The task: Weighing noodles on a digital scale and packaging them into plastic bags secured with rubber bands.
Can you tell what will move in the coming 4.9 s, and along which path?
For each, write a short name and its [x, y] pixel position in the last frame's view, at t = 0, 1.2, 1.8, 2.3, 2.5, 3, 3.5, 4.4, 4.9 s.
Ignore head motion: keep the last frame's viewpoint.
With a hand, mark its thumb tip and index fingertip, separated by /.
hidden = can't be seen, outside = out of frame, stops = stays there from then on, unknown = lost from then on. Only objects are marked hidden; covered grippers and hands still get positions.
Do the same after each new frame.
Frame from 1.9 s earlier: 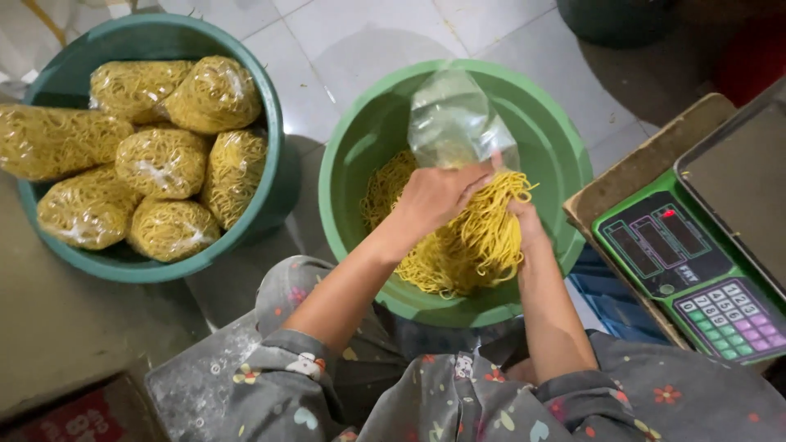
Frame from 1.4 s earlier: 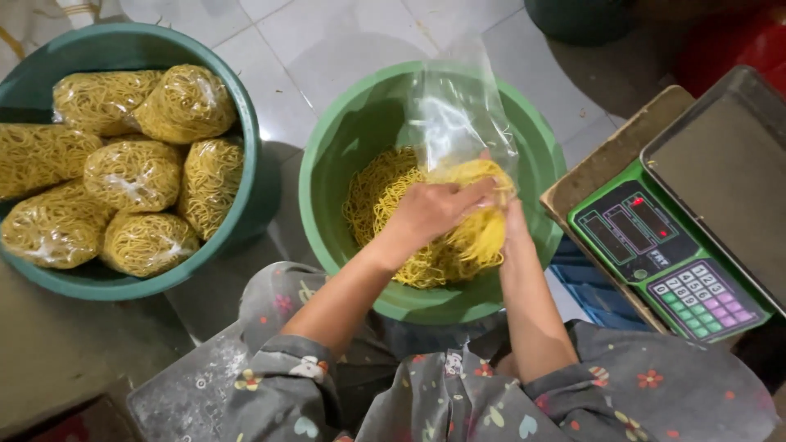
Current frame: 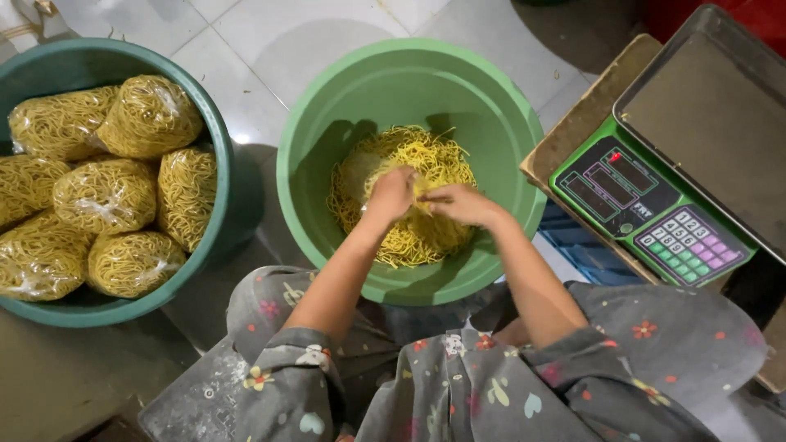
clear plastic noodle bag: [375, 182] [392, 52] [402, 118] [397, 161] [398, 202] [361, 185] [379, 185] [398, 197] [383, 209]
large bunch of yellow noodles: [424, 209] [505, 109] [457, 163] [404, 160] [412, 214] [408, 202] [412, 195] [407, 181] [418, 215]
left hand: [410, 185]/[414, 176] [463, 73]/[473, 26] [438, 150]/[447, 126] [470, 226]/[474, 227] [406, 160]/[410, 159] [404, 158]/[404, 160] [401, 159]/[400, 152] [425, 192]/[426, 190] [410, 179]/[408, 180]
right hand: [429, 211]/[423, 201] [468, 155]/[569, 48] [429, 201]/[473, 176] [414, 201]/[413, 198] [413, 197]/[409, 193] [397, 248]/[407, 186] [401, 220]/[418, 180] [417, 225]/[411, 218] [419, 256]/[434, 193]

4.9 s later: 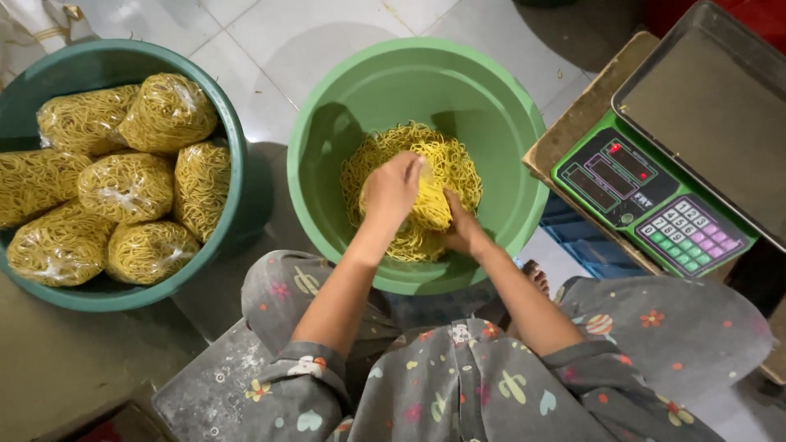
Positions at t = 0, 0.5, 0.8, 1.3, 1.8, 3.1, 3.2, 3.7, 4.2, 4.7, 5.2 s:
clear plastic noodle bag: [395, 190] [396, 179] [404, 184] [414, 201] [414, 202] [361, 218] [351, 228] [326, 221] [314, 206] [249, 215] [263, 200]
large bunch of yellow noodles: [427, 203] [432, 192] [404, 184] [414, 201] [414, 202] [412, 205] [408, 212] [400, 220] [385, 216] [299, 236] [334, 173]
left hand: [421, 161]/[419, 164] [425, 161]/[421, 164] [457, 204]/[453, 200] [441, 209]/[442, 197] [440, 241]/[453, 189] [407, 253]/[412, 226] [392, 265]/[397, 235] [348, 268]/[352, 246] [327, 263]/[342, 238] [256, 239]/[239, 213] [296, 197]/[264, 172]
right hand: [429, 241]/[443, 182] [422, 218]/[438, 188] [446, 210]/[470, 201] [425, 231]/[423, 233] [436, 229]/[430, 222] [416, 202]/[418, 173] [432, 185]/[424, 174] [446, 162]/[456, 162] [436, 159]/[449, 160] [455, 199]/[458, 197] [373, 222]/[374, 138]

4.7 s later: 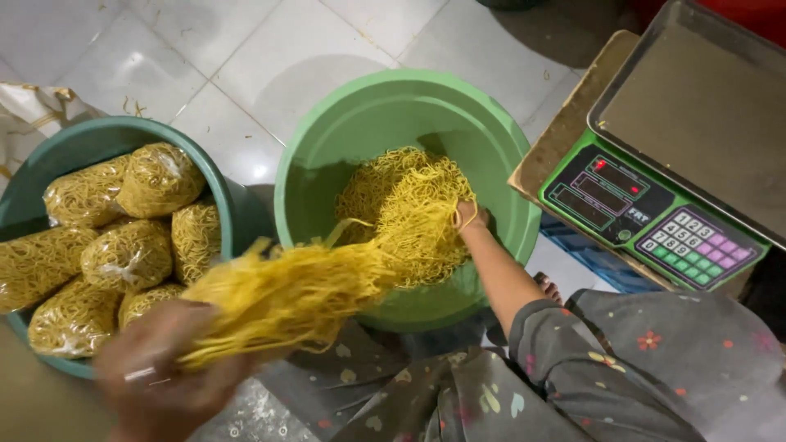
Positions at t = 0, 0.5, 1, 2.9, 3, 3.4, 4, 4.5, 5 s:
clear plastic noodle bag: [227, 313] [226, 314] [258, 324] hidden hidden [338, 214] [417, 235] [409, 242] [405, 236]
large bunch of yellow noodles: [301, 292] [295, 270] [336, 284] hidden hidden [369, 173] [438, 223] [428, 235] [426, 242]
left hand: [239, 334]/[216, 316] [261, 301]/[223, 289] [287, 361]/[277, 328] unknown
right hand: [459, 217]/[463, 214] [365, 275]/[353, 194] [414, 190]/[406, 201] [443, 264]/[445, 245] [448, 258]/[450, 249] [439, 225]/[437, 120] [457, 249]/[464, 230] [455, 255]/[453, 233] [453, 270]/[432, 233]

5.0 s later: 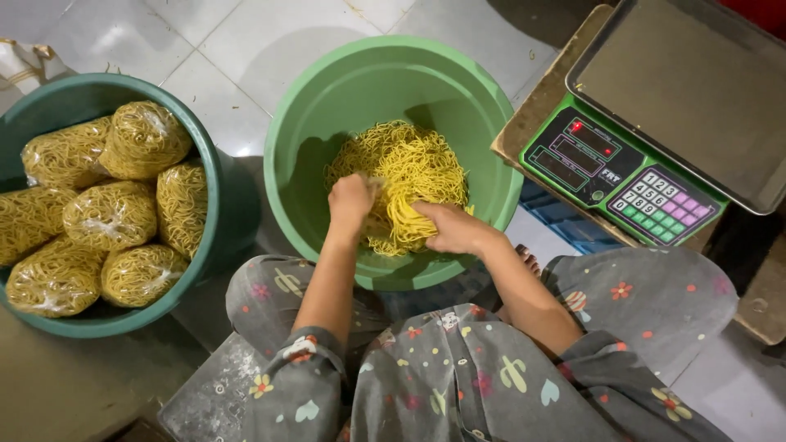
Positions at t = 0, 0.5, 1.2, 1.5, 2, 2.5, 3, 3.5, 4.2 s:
clear plastic noodle bag: [387, 211] [384, 178] [415, 214] [402, 205] [396, 212] [404, 210] [396, 204] [405, 204] [407, 220]
large bunch of yellow noodles: [408, 215] [408, 182] [425, 208] [410, 205] [414, 194] hidden hidden hidden hidden
left hand: [372, 183]/[361, 185] [403, 176]/[404, 173] [405, 177]/[411, 174] [383, 197]/[379, 181] [373, 176]/[375, 187] [413, 206]/[408, 214] [372, 172]/[377, 180] [380, 177]/[384, 187] [434, 223]/[424, 232]
right hand: [433, 243]/[414, 207] [410, 218]/[408, 201] [430, 212]/[433, 175] [443, 226]/[424, 179] [414, 193]/[420, 164] [406, 202]/[401, 200] [430, 247]/[420, 231] [446, 211]/[429, 190] [414, 221]/[401, 218]

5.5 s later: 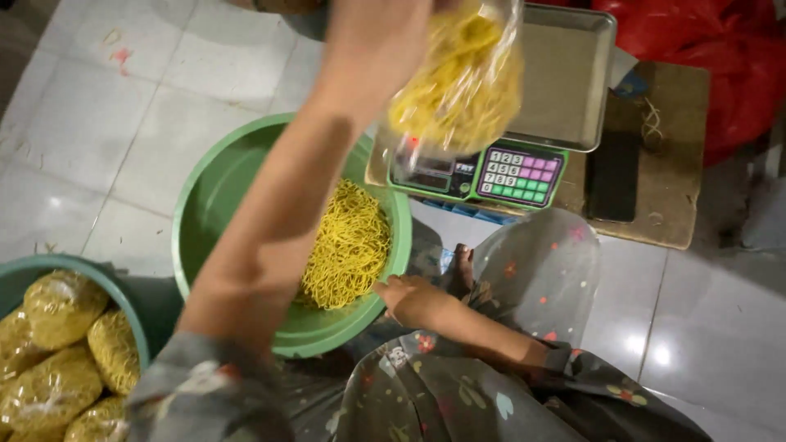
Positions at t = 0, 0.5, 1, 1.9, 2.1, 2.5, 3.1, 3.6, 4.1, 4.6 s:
clear plastic noodle bag: [458, 76] [522, 52] [480, 61] stops
handful of yellow noodles: hidden hidden hidden hidden hidden [338, 238] [291, 217] [297, 190] [270, 146] [440, 79]
left hand: outside/[418, 10] [390, 13]/outside [301, 160]/[306, 156] [365, 266]/[369, 228] [366, 272]/[374, 250] [331, 248]/[325, 238] [299, 220]/[288, 203] [252, 202]/[245, 184] [373, 238]/[366, 232] [366, 289]/[365, 290]
right hand: [391, 314]/[384, 293] [398, 319]/[390, 295] [400, 314]/[387, 295] [532, 139]/[515, 120] [518, 151]/[505, 129] [495, 166]/[482, 141] [381, 203]/[360, 168] [302, 205]/[303, 184] [294, 51]/[273, 95] [422, 25]/[414, 27]

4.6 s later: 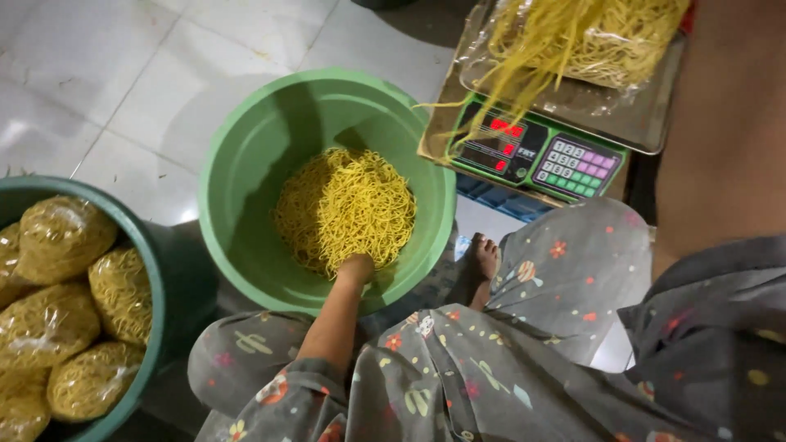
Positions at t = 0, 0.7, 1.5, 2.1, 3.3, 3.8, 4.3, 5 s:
handful of yellow noodles: [540, 49] [567, 97] [558, 108] [574, 103] stops
few strands of yellow noodles: hidden hidden hidden hidden [351, 93] [523, 80] [662, 70] [613, 109]
left hand: [367, 267]/[366, 268] [358, 271]/[356, 269] [358, 268]/[357, 262] [364, 256]/[366, 255] [291, 160]/[295, 146] [332, 205]/[333, 195] [334, 215]/[336, 204] [340, 218]/[342, 206]
right hand: outside [595, 84]/[635, 27] [587, 101]/[594, 92] [464, 236]/[462, 216] [338, 101]/[329, 128] unknown

